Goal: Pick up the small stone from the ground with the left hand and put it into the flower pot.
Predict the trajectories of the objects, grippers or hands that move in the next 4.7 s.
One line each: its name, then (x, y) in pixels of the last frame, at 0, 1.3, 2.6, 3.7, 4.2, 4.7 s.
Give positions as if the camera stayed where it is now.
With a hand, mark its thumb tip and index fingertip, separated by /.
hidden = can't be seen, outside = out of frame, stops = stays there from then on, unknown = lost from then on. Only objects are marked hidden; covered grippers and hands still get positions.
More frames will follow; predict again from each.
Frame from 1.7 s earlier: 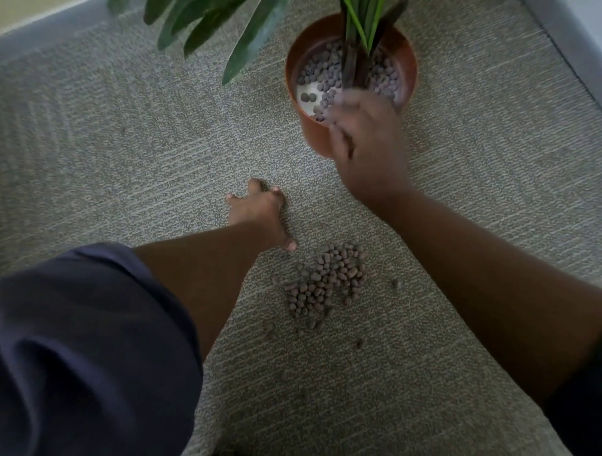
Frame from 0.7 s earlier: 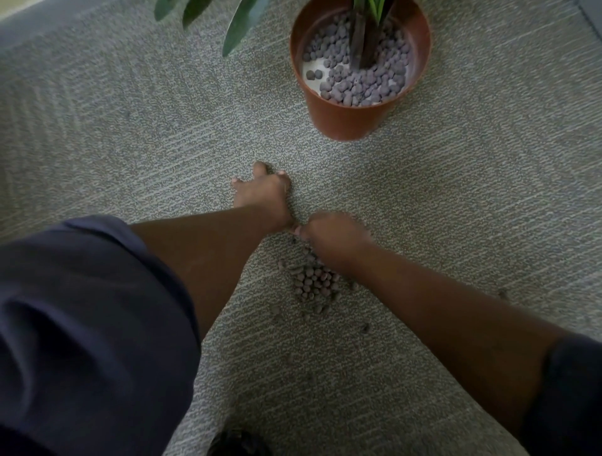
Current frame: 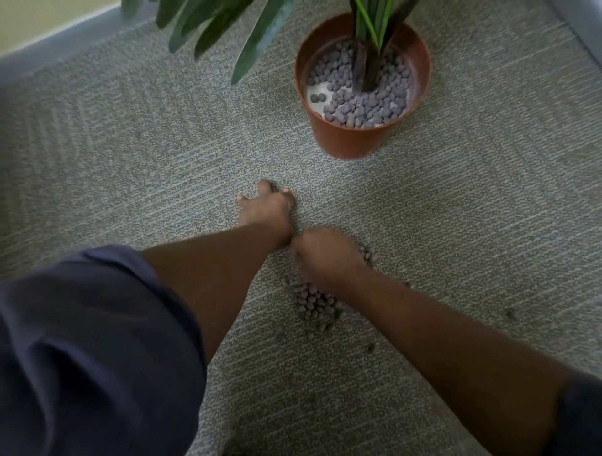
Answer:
handful of small grey stones: hidden (325, 250) (316, 239) (287, 275) (288, 274) (325, 168)
left hand: (292, 231)/(288, 203) (301, 257)/(287, 195) (283, 270)/(291, 189) (278, 254)/(289, 188) (279, 260)/(290, 189) (283, 270)/(290, 191)
right hand: (297, 241)/(298, 246) (318, 259)/(314, 237) (315, 227)/(317, 228) (285, 295)/(276, 287) (291, 281)/(282, 276) (318, 165)/(315, 168)

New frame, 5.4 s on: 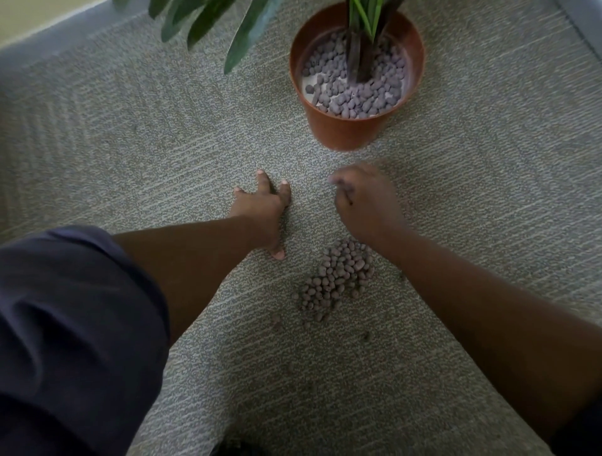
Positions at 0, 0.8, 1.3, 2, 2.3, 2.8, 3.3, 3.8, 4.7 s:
handful of small grey stones: (354, 248) (346, 244) (354, 202) hidden hidden hidden hidden hidden hidden
handful of small grey stones: hidden hidden (346, 246) (346, 246) (340, 246) (331, 247) (333, 234) (340, 108) hidden
right hand: (344, 193)/(333, 186) (354, 244)/(348, 240) (345, 201)/(347, 209) (343, 115)/(331, 98) (330, 223)/(315, 218) (337, 243)/(329, 237) (335, 232)/(331, 240) (333, 105)/(331, 116) (372, 246)/(375, 227)

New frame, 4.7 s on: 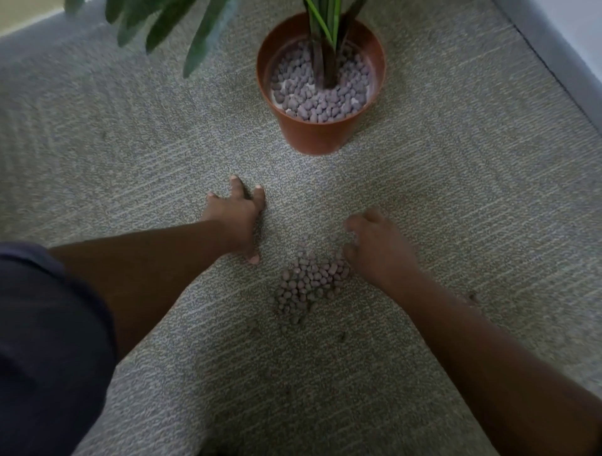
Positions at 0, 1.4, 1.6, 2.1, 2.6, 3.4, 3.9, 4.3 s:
small dark stone: (472, 296) (468, 289) (457, 287) (344, 102) hidden hidden hidden hidden
handful of small grey stones: hidden hidden hidden (307, 261) (307, 261) (293, 256) (302, 238) (311, 89)
right hand: (345, 247)/(347, 228) (477, 302)/(468, 292) (454, 293)/(451, 290) (334, 108)/(332, 90) (322, 190)/(309, 177) (291, 253)/(289, 237) (299, 234)/(296, 240) (303, 94)/(296, 85)

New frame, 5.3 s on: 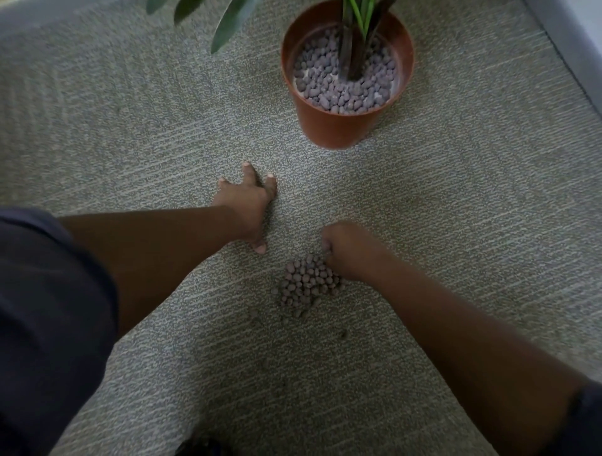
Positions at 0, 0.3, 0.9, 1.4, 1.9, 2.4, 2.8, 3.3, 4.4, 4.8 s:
handful of small grey stones: (326, 249) (322, 251) (343, 92) hidden hidden hidden hidden hidden hidden hidden
handful of small grey stones: hidden hidden (341, 271) (341, 271) (333, 271) (331, 270) (336, 245) (347, 88) hidden hidden
right hand: (331, 251)/(326, 244) (329, 252)/(322, 251) (333, 98)/(332, 70) (353, 235)/(343, 228) (336, 274)/(331, 267) (333, 269)/(330, 264) (331, 238)/(331, 244) (343, 89)/(345, 64) (325, 300)/(327, 280) (331, 292)/(331, 279)

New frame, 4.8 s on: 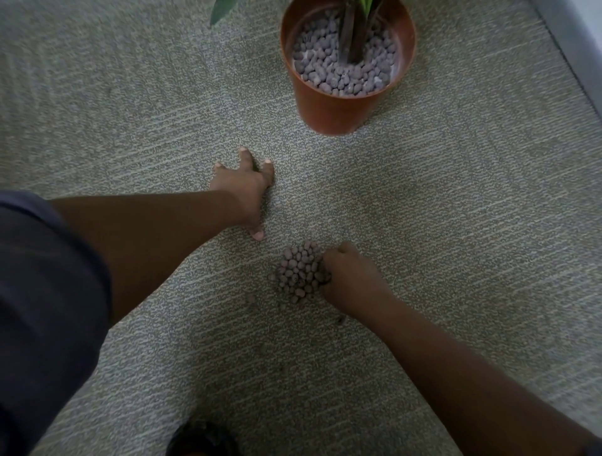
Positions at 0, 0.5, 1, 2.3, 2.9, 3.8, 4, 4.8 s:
handful of small grey stones: (323, 272) (327, 264) (336, 241) hidden hidden hidden hidden hidden
small dark stone: (340, 320) (340, 320) (340, 320) hidden (328, 326) hidden hidden hidden
right hand: (329, 278)/(328, 265) (335, 262)/(331, 263) (333, 230)/(337, 240) (325, 298)/(326, 290) (332, 323)/(323, 313) (267, 356)/(253, 339) (259, 352)/(248, 341) (252, 298)/(242, 291)

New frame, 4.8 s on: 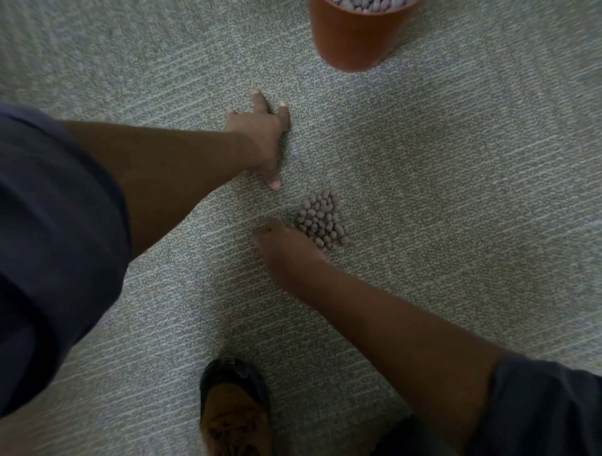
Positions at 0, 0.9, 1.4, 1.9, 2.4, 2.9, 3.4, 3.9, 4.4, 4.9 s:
handful of small grey stones: hidden hidden (325, 200) (325, 200) (324, 201) (322, 202) (326, 204) (360, 110) hidden hidden
right hand: (272, 246)/(261, 241) (288, 168)/(287, 162) outside (267, 232)/(266, 231) (291, 214)/(287, 209) (325, 208)/(320, 192) (325, 202)/(319, 200) (346, 106)/(348, 98) outside (337, 179)/(329, 172)

